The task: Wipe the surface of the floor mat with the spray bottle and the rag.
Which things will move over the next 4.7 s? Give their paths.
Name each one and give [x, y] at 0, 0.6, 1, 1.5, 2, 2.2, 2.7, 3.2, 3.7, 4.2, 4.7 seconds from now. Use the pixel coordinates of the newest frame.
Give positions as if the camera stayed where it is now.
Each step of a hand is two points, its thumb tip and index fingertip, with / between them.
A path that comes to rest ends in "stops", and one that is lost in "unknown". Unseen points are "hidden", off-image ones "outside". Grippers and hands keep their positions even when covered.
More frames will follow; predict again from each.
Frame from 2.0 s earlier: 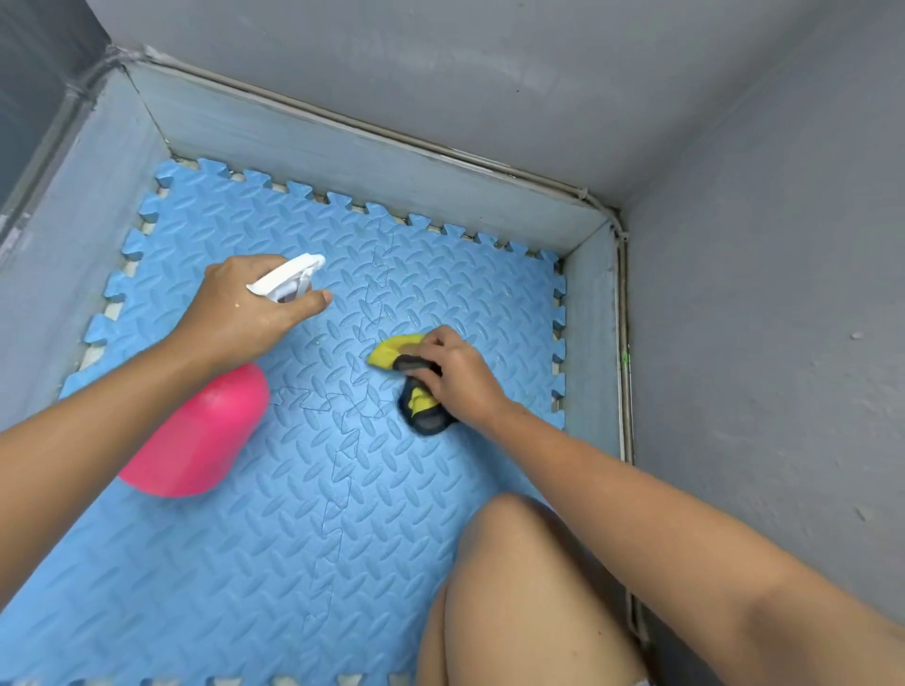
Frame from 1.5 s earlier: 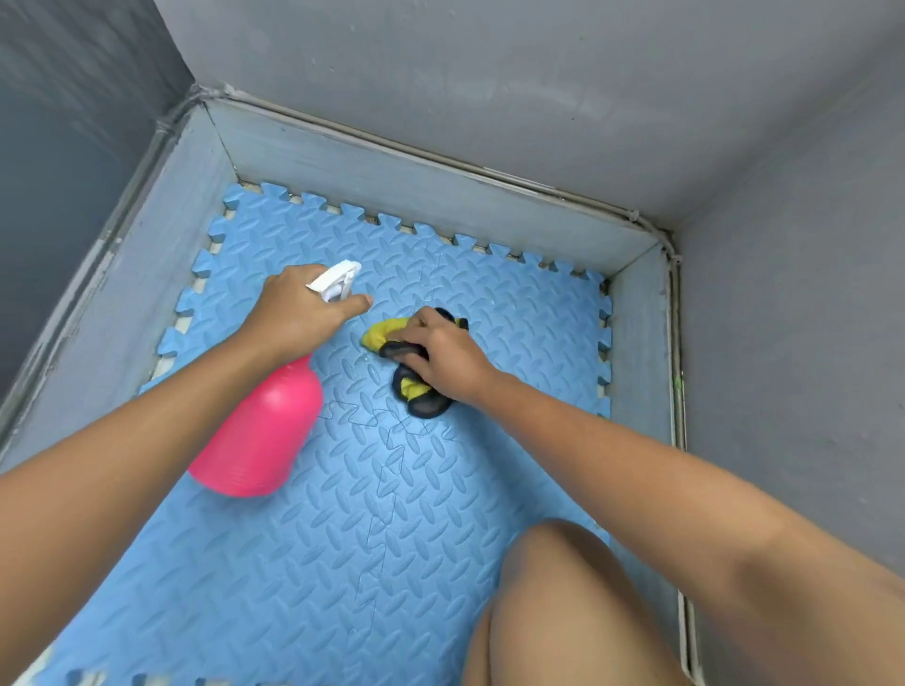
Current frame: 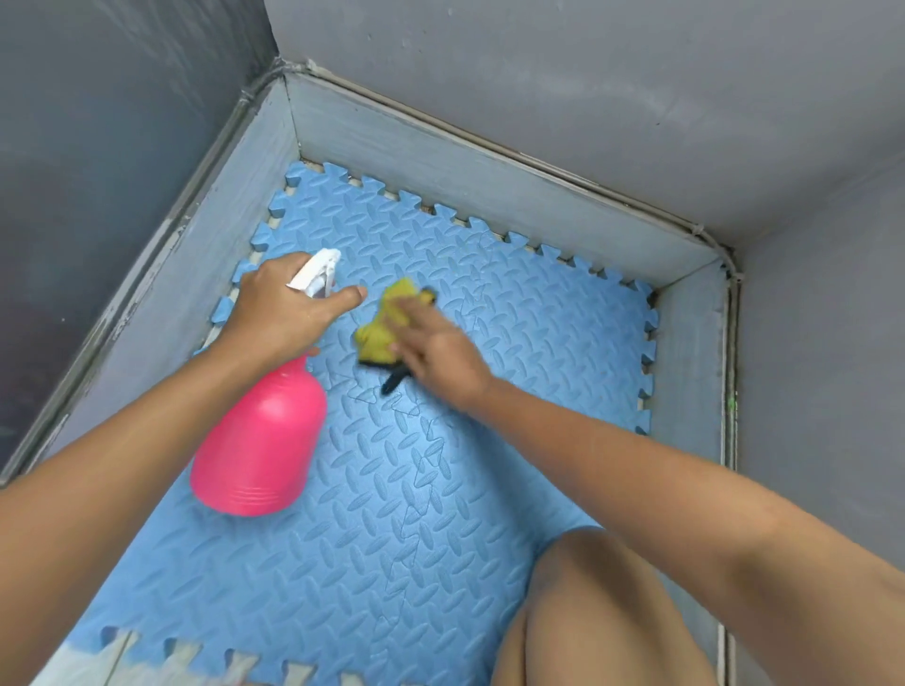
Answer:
pink spray bottle with white trigger: [267, 417] [265, 446] [277, 446] [272, 437] [238, 425] [230, 420] [237, 440] [249, 433] [262, 446] [278, 465] [269, 458]
yellow and black rag: [392, 334] [396, 328] [623, 318] [546, 321] [519, 268] [384, 256] [524, 288] [549, 327] [437, 355] [594, 428] [621, 308]
left hand: [365, 287]/[323, 296] [373, 318]/[339, 329] [398, 328]/[362, 338] [387, 312]/[352, 337] [341, 285]/[316, 318] [306, 278]/[295, 293] [339, 307]/[323, 315] [356, 309]/[336, 317] [389, 335]/[354, 339] [417, 368]/[373, 369] [404, 353]/[358, 354]
right hand: [399, 345]/[389, 319] [403, 338]/[387, 315] [626, 330]/[631, 313] [551, 327]/[547, 305] [522, 271]/[526, 254] [387, 274]/[382, 254] [525, 294]/[521, 272] [557, 334]/[550, 313] [448, 364]/[428, 346] [597, 427]/[602, 406] [608, 317]/[629, 306]

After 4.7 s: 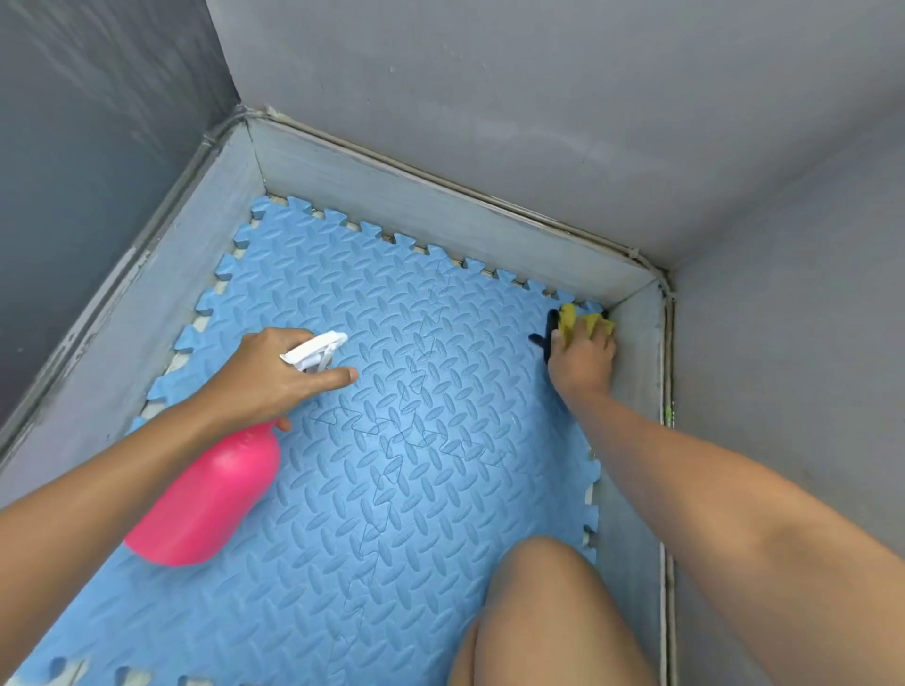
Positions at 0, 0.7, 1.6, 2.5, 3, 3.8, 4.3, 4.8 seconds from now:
pink spray bottle with white trigger: [221, 477] [144, 563] [91, 591] [94, 589] outside outside outside outside
yellow and black rag: [573, 327] [471, 299] [313, 340] [390, 279] [219, 481] [188, 468] [127, 518] [226, 197]
left hand: [355, 373]/[312, 375] [266, 418]/[206, 441] [138, 415]/[123, 437] [131, 418]/[115, 433] outside/[10, 539] outside outside unknown
right hand: [560, 335]/[580, 325] [473, 304]/[471, 286] [317, 351]/[301, 335] [383, 291]/[384, 272] [224, 490]/[202, 480] [191, 478]/[171, 463] [117, 509]/[108, 489] [203, 116]/[181, 75]

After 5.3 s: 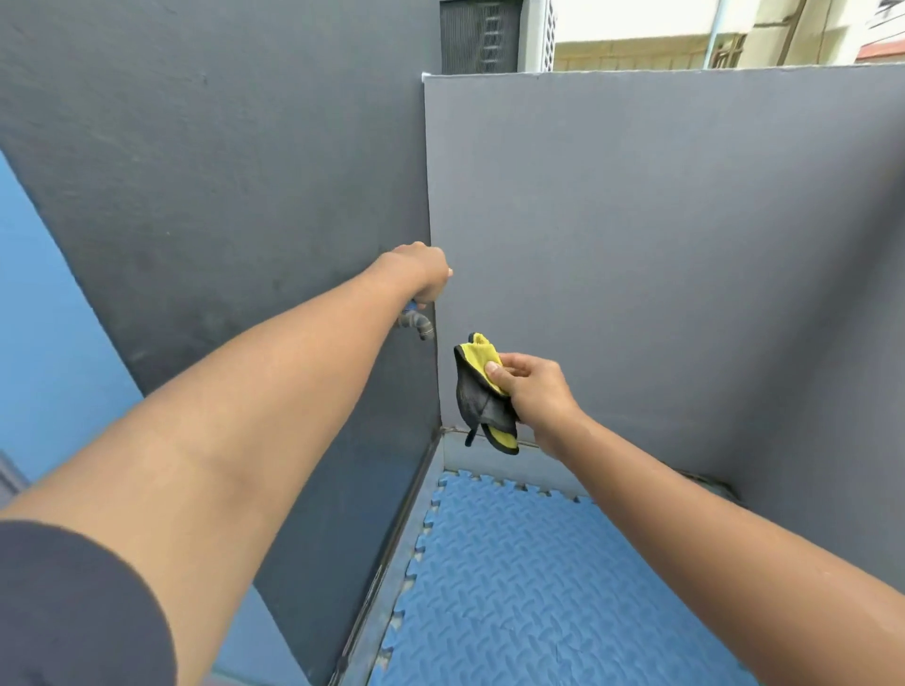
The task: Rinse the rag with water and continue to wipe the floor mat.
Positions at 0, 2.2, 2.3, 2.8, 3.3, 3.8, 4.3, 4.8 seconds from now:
yellow and black rag: [485, 393] [493, 437] [499, 448] [544, 586] outside [620, 614] outside outside
blue faucet lever: [414, 303] [405, 307] [402, 303] [392, 281] hidden hidden hidden hidden
left hand: [424, 286]/[425, 279] [431, 288]/[436, 300] [433, 268]/[430, 280] [461, 552]/[447, 546] [391, 680]/[385, 670] outside/[384, 670] [445, 680]/[431, 641] [450, 670]/[432, 635]
right hand: [490, 365]/[482, 365] [497, 409]/[490, 407] [500, 420]/[493, 418] [536, 560]/[533, 556] outside/[444, 682] [612, 599]/[621, 581] outside outside

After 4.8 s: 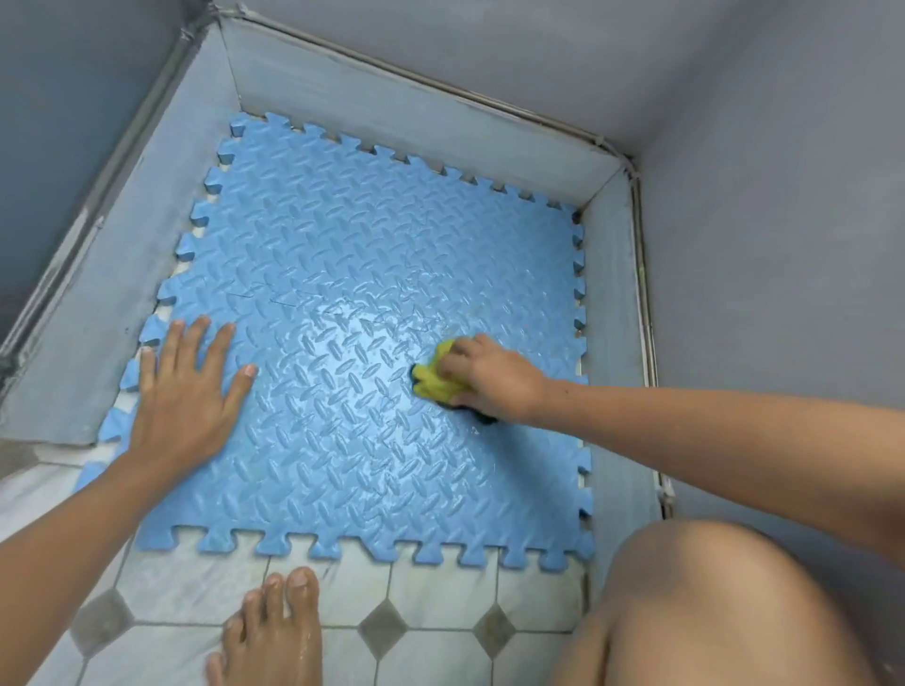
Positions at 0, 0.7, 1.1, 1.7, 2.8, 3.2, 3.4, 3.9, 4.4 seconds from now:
yellow and black rag: [445, 379] [512, 318] [361, 338] [288, 207] [311, 210] [439, 234] [281, 377] [286, 269] [219, 397]
left hand: [248, 369]/[223, 332] [247, 366]/[220, 328] [246, 370]/[219, 327] [245, 368]/[219, 328] [244, 369]/[222, 330] [244, 367]/[222, 329] [224, 402]/[210, 370] [89, 485]/[94, 459] [91, 475]/[100, 470]
right hand: [452, 398]/[444, 372] [512, 320]/[523, 307] [369, 351]/[359, 335] [287, 218]/[302, 220] [319, 216]/[313, 198] [441, 252]/[448, 244] [300, 393]/[280, 369] [294, 285]/[296, 269] [235, 399]/[210, 385]

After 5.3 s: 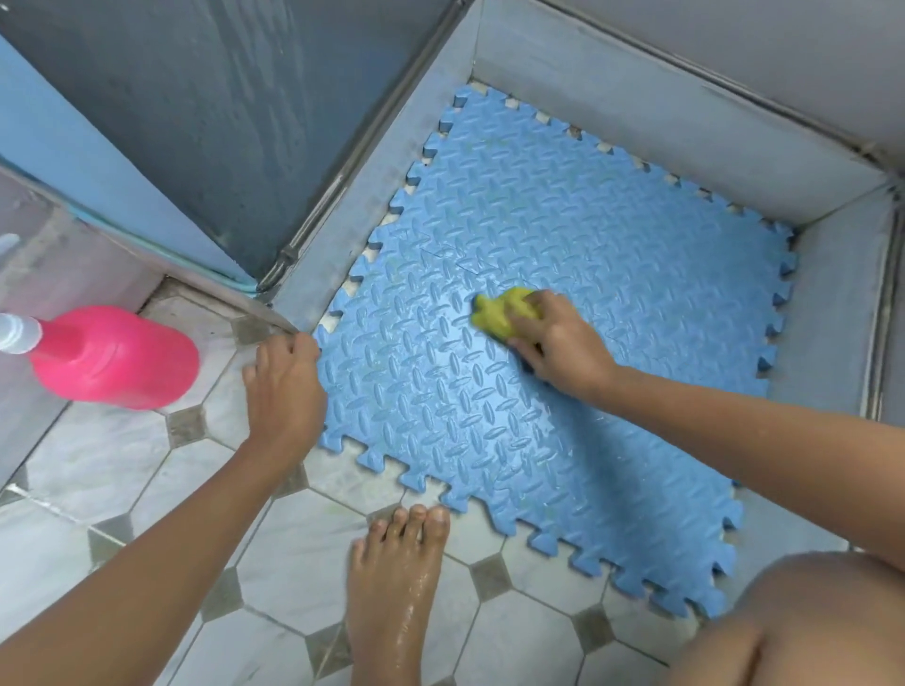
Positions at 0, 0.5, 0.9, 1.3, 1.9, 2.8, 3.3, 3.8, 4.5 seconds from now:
yellow and black rag: [508, 317] [565, 274] [383, 383] [466, 237] [488, 256] [484, 124] [738, 216] [443, 100] [529, 235]
left hand: [290, 385]/[307, 362] [367, 348]/[364, 322] [336, 351]/[347, 321] [335, 354]/[347, 323] [404, 298]/[403, 280] [431, 268]/[419, 240] [432, 268]/[419, 240] [430, 268]/[418, 242] [421, 267]/[420, 239]
right hand: [508, 338]/[501, 311] [565, 286]/[559, 261] [409, 420]/[387, 395] [481, 249]/[477, 228] [499, 286]/[487, 266] [500, 157]/[498, 152] [725, 234]/[753, 235] [449, 162]/[452, 143] [547, 289]/[538, 252]

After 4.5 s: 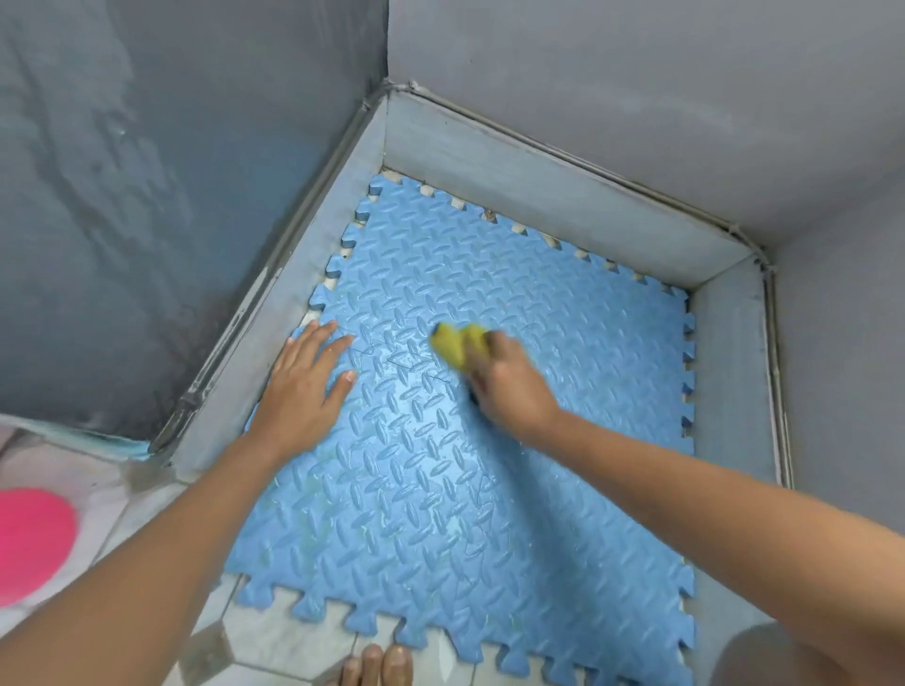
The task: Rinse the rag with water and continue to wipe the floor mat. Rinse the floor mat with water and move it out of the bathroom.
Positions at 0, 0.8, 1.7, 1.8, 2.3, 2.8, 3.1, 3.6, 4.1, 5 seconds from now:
yellow and black rag: [462, 351] outside hidden hidden hidden hidden hidden hidden hidden hidden
blue foam floor mat: [495, 410] [495, 410] [495, 410] [495, 410] [495, 410] [510, 423] [532, 412] [493, 361] [394, 298] [325, 308]
left hand: [350, 371]/[346, 337] [199, 543]/[207, 511] [42, 500]/[74, 498] [71, 486]/[58, 492] [249, 503]/[219, 496] [266, 446]/[233, 483] [306, 322]/[272, 383] [283, 107]/[154, 155] unknown
right hand: [483, 377]/[470, 340] [316, 539]/[279, 514] [256, 497]/[238, 490] [270, 495]/[256, 488] [299, 481]/[286, 475] [341, 416]/[337, 410] [377, 334]/[374, 335] outside unknown

